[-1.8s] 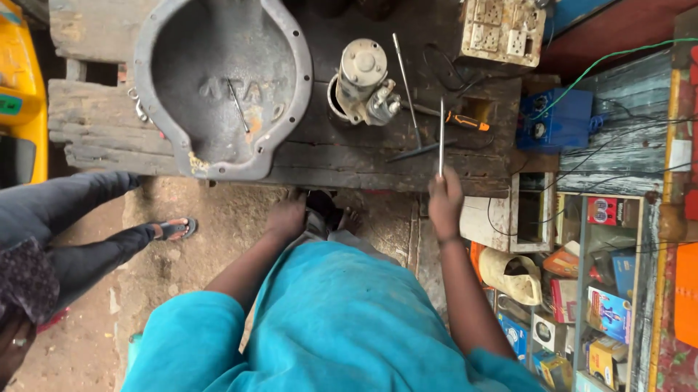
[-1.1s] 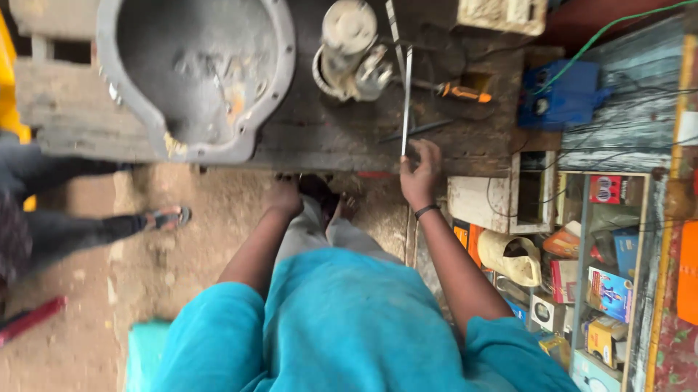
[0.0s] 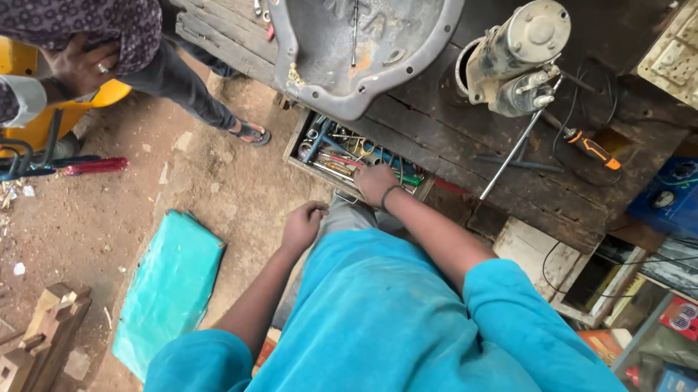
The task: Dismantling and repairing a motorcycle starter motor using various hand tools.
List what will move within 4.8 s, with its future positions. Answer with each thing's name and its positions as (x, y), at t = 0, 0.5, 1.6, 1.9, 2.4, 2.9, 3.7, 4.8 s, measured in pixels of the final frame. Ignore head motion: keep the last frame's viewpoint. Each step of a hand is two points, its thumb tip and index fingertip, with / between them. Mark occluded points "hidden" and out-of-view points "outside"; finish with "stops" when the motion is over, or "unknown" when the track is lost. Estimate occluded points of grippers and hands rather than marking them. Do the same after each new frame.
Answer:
long red-handled screwdriver: (349, 170) (353, 171) (641, 212) hidden hidden hidden hidden hidden
left hand: (317, 211)/(325, 207) (331, 191)/(332, 187) (418, 231)/(433, 215) (485, 266)/(490, 238) outside/(375, 16) outside outside (539, 85)/(547, 82)
right hand: (365, 185)/(361, 181) (365, 190)/(363, 184) (464, 238)/(458, 226) (530, 298)/(531, 268) (580, 246)/(598, 216) (472, 70)/(492, 48) (689, 93)/outside outside

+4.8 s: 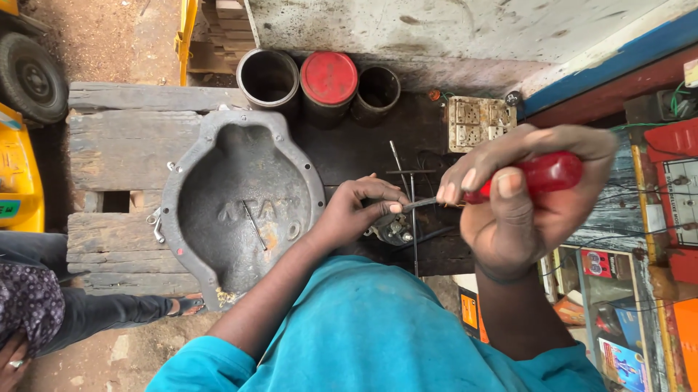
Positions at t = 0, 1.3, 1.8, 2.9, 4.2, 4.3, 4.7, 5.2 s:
long red-handled screwdriver: (474, 194) (459, 199) (461, 199) (479, 198) (446, 194) (442, 200) (447, 204) (494, 186)
metal starter motor: (388, 221) (380, 207) (379, 208) (398, 236) stops
left hand: (400, 210)/(404, 203) (400, 223)/(388, 185) (399, 223)/(388, 189) (397, 216)/(435, 201) (412, 211)/(424, 194) (405, 215)/(428, 191) (406, 213)/(429, 193) (414, 205)/(425, 193)
right hand: (518, 177)/(538, 139) (562, 173)/(494, 208) (543, 171)/(494, 218) (578, 198)/(478, 228) (446, 220)/(472, 166) (450, 221)/(477, 158) (542, 188)/(479, 192) (612, 164)/(495, 185)

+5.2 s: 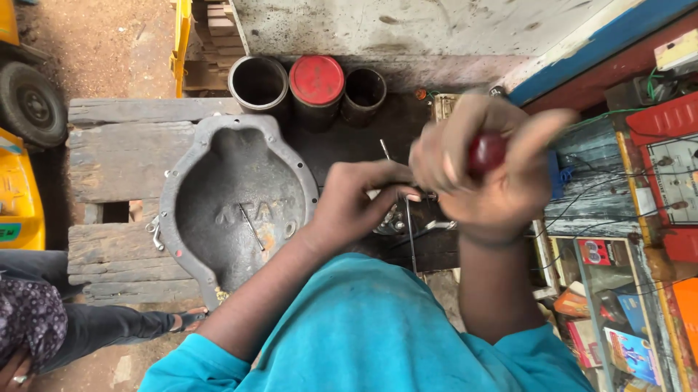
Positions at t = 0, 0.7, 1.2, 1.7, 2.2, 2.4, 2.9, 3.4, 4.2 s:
long red-handled screwdriver: (474, 161) (447, 176) (446, 174) (430, 173) (445, 180) (434, 173) (442, 175) (447, 173) (447, 168)
left hand: (404, 192)/(413, 179) (416, 196)/(420, 179) (413, 202)/(425, 180) (410, 196)/(424, 174) (409, 206)/(427, 183) (415, 201)/(413, 184) (404, 202)/(406, 187) (400, 202)/(407, 191) (407, 199)/(414, 178)
right hand: (569, 120)/(472, 154) (496, 161)/(457, 147) (531, 142)/(490, 139) (487, 157)/(476, 112) (453, 204)/(494, 81) (417, 194)/(441, 145) (419, 185)/(428, 156) (424, 186)/(422, 161) (424, 185)/(425, 157)

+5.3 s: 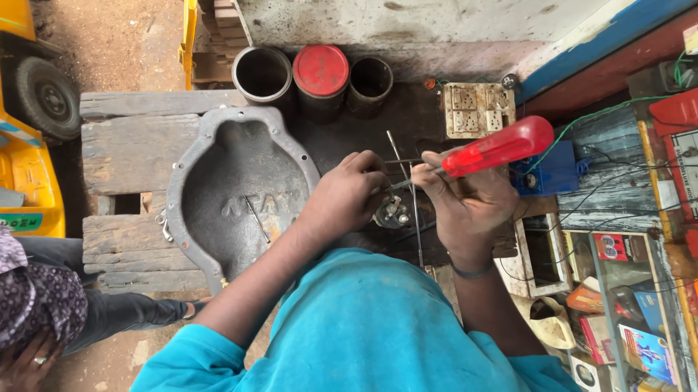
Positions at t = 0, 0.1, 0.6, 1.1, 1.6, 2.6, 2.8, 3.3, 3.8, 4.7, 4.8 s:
long red-handled screwdriver: (454, 164) (451, 165) (455, 158) (536, 184) (451, 161) (436, 159) (442, 160) (422, 152) (405, 136) (395, 138) (407, 139)
metal starter motor: (390, 209) (390, 209) (390, 209) (390, 209) (390, 209) (390, 209) (390, 209) (390, 209) (364, 189) (371, 193) (371, 191)
left hand: (382, 198)/(385, 188) (383, 199)/(385, 188) (391, 202)/(383, 189) (367, 195)/(356, 187) (254, 219)/(248, 215) (366, 198)/(365, 176) (363, 191)/(364, 179) (363, 191)/(363, 182) (389, 227)/(362, 161) (374, 213)/(367, 165) (372, 213)/(366, 165)
right hand: (421, 172)/(433, 152) (424, 171)/(437, 155) (434, 168)/(439, 145) (485, 177)/(493, 169) (418, 166)/(428, 156) (404, 164)/(416, 152) (406, 163)/(418, 152) (411, 163)/(430, 104) (447, 87)/(415, 129) (426, 107)/(423, 153) (448, 103)/(446, 151)

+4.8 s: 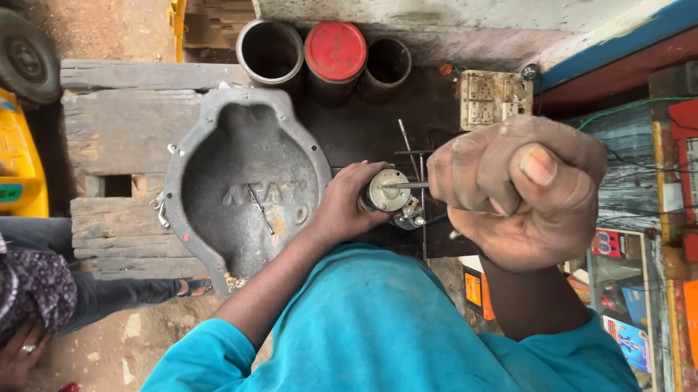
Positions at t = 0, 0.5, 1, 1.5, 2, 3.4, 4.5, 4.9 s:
long red-handled screwdriver: (474, 183) (459, 192) (485, 199) (438, 180) (464, 187) (427, 166) (439, 166) (443, 162)
metal starter motor: (389, 195) (398, 209) stops
left hand: (387, 215)/(385, 164) (401, 218)/(403, 162) (393, 202)/(413, 191) (399, 200)/(416, 187) (400, 198)/(399, 188) (395, 185)/(390, 178) (394, 187)/(398, 170) (400, 188)/(402, 172)
right hand: (542, 156)/(519, 200) (514, 218)/(457, 240) (602, 137)/(502, 193) (523, 192)/(467, 231) (576, 151)/(472, 185) (405, 187)/(422, 168) (403, 183)/(408, 153) (402, 181)/(411, 143)

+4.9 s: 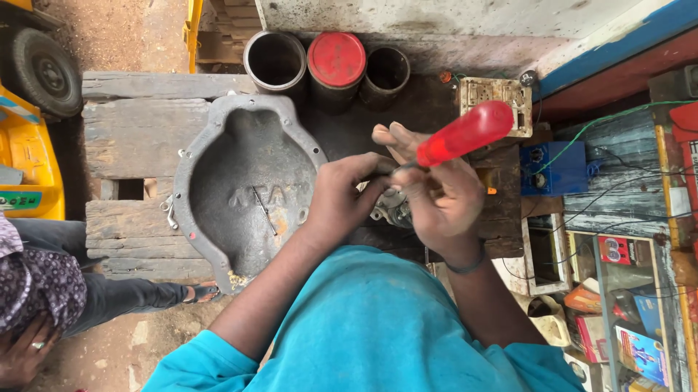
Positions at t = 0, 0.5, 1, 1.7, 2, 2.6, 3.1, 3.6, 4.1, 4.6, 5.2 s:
chrome T-handle socket wrench: (428, 255) (428, 255) (428, 255) (428, 255) (428, 255) (428, 255) (428, 255) (428, 255) (468, 179) (467, 180) (504, 215)
long red-handled screwdriver: (429, 154) (430, 152) (424, 154) (412, 164) (425, 153) (466, 151) (498, 154) (402, 176) (373, 163) stops
left hand: (392, 182)/(393, 167) (385, 185)/(396, 171) (394, 184)/(396, 166) (387, 185)/(377, 168) (371, 183)/(376, 162) (376, 183)/(378, 174) (262, 184)/(262, 178) (254, 193)/(254, 186) (266, 194)/(265, 187) (288, 176)/(291, 168) (409, 250)/(373, 150)
right hand: (388, 168)/(395, 133) (400, 164)/(403, 133) (398, 165)/(402, 132) (396, 171)/(395, 156) (405, 161)/(408, 149) (440, 158)/(442, 144) (480, 166)/(482, 166) (397, 193)/(401, 189) (423, 194)/(429, 194) (438, 192)/(441, 192) outside/(533, 215)

